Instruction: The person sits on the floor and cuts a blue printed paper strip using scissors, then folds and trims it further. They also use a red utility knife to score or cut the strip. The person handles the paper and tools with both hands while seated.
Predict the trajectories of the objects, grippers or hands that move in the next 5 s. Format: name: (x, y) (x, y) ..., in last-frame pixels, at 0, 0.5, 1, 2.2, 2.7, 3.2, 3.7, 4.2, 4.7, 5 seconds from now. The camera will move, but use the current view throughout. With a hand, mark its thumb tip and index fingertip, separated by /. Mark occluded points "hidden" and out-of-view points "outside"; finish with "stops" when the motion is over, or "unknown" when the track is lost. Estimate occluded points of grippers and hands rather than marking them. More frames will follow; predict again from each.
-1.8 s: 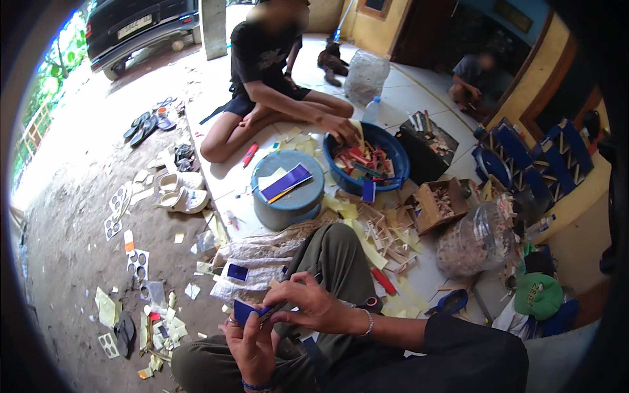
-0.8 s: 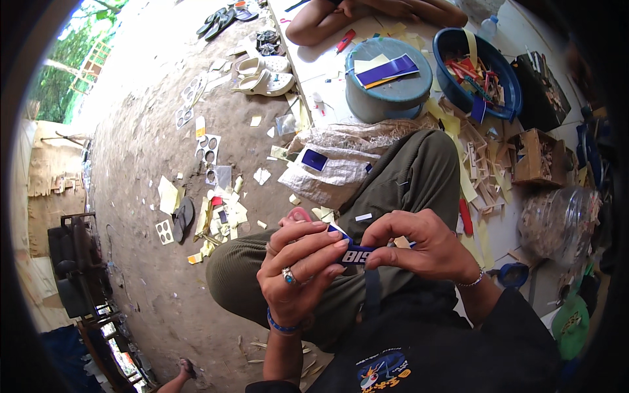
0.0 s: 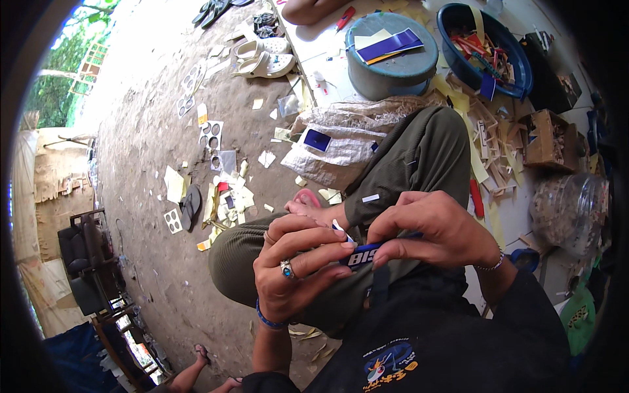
blue printed strip with BISMILLAH lettering: (371, 252) (373, 249) (375, 247) (395, 192) (377, 211) (362, 174) (366, 168) (350, 162) (306, 162) (313, 165)
red utility knife: (477, 196) (477, 196) (477, 196) hidden (475, 191) (494, 187) (383, 183) (387, 177) (372, 259) (371, 256)
left hand: (348, 273)/(349, 247) (348, 272)/(350, 247) (355, 268)/(358, 238) (368, 257)/(366, 242) (363, 244)/(358, 220) (362, 254)/(365, 240) (357, 255)/(363, 241) (348, 242)/(354, 232) (324, 237)/(329, 233) (325, 239)/(330, 235)
right hand: (383, 264)/(374, 244) (380, 263)/(380, 243) (382, 263)/(383, 241) (398, 236)/(389, 212) (473, 204)/(483, 199) (490, 205)/(496, 197) (367, 218)/(366, 207) (371, 210)/(373, 195) (372, 290)/(382, 259) (367, 288)/(382, 262)

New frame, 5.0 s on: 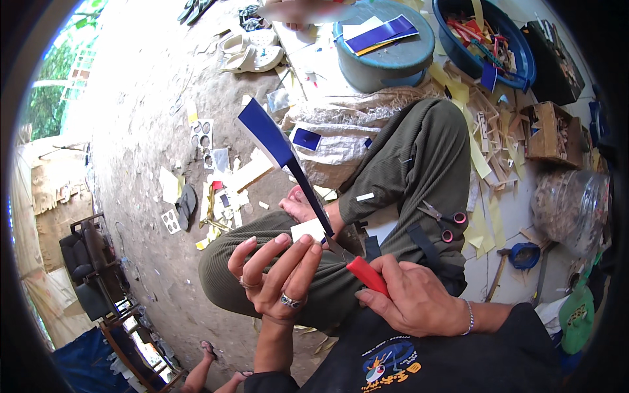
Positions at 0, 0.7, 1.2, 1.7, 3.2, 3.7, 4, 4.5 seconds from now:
blue printed strip with BISMILLAH lettering: (299, 175) (301, 175) (303, 175) (304, 173) (326, 176) (316, 172) (303, 169) (292, 172)
right hand: (359, 299)/(375, 270) (359, 304)/(377, 277) (360, 304)/(377, 277) (360, 305)/(377, 279) (362, 301)/(380, 285) (355, 290)/(372, 275) (353, 294)/(367, 275) (351, 291)/(360, 272)

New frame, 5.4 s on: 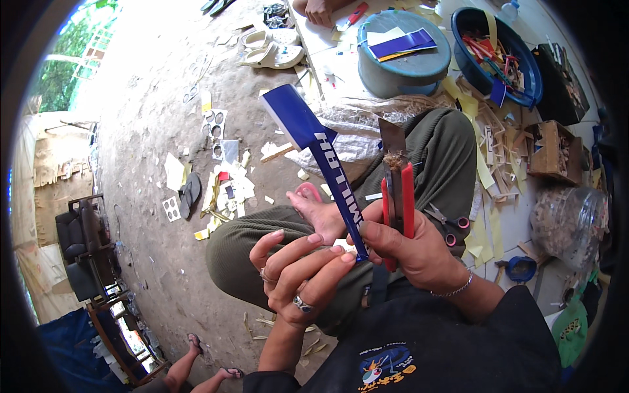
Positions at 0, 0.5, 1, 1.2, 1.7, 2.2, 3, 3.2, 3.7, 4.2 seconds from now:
blue printed strip with BISMILLAH lettering: (330, 172) (338, 170) (350, 177) (342, 177) (352, 185) (339, 195) (332, 223) (333, 219) (359, 218) (353, 229)
red utility knife: (397, 192) (400, 197) (387, 196) (384, 195) (383, 202) (387, 213) (378, 224) (395, 222) (451, 182) (418, 200)
left hand: (349, 258)/(352, 257) (347, 253)/(357, 250) (350, 252)/(338, 246) (344, 249)/(346, 248) (337, 240)/(332, 229) (297, 230)/(300, 213) (356, 237)/(325, 203) (340, 220)/(325, 196) (328, 209)/(340, 187) (327, 226)/(340, 190)
right hand: (366, 222)/(356, 232) (367, 222)/(360, 228) (364, 220)/(352, 228) (357, 221)/(345, 232) (361, 207)/(354, 227) (362, 223)/(364, 187) (358, 240)/(370, 223) (372, 237)/(385, 217) (454, 193)/(468, 181) (460, 240)/(469, 228)

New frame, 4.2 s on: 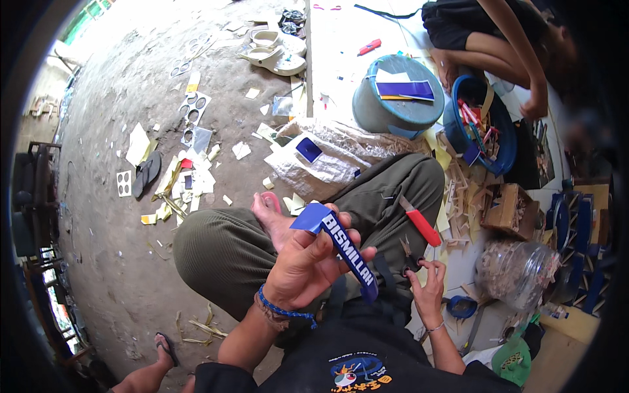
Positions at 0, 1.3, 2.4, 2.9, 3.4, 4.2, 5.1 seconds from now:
blue printed strip with BISMILLAH lettering: (341, 244) (330, 232) (325, 230) (329, 234) (326, 241) (331, 238) (363, 228)
small scissors with black and pink handles: (411, 259) (337, 253) (335, 250) (341, 248) (414, 187) (423, 186) (437, 195)
left hand: (320, 236)/(334, 205) (322, 248)/(331, 228) (316, 246)/(327, 223) (320, 245)/(331, 225) (319, 254)/(325, 221) (341, 250)/(328, 222) (332, 253)/(332, 218)
right hand: (411, 273)/(421, 263) (356, 263)/(379, 247) (355, 260)/(376, 244) (358, 260)/(379, 243) (408, 201)/(423, 191) (415, 209)/(423, 196) (364, 235)/(351, 219)

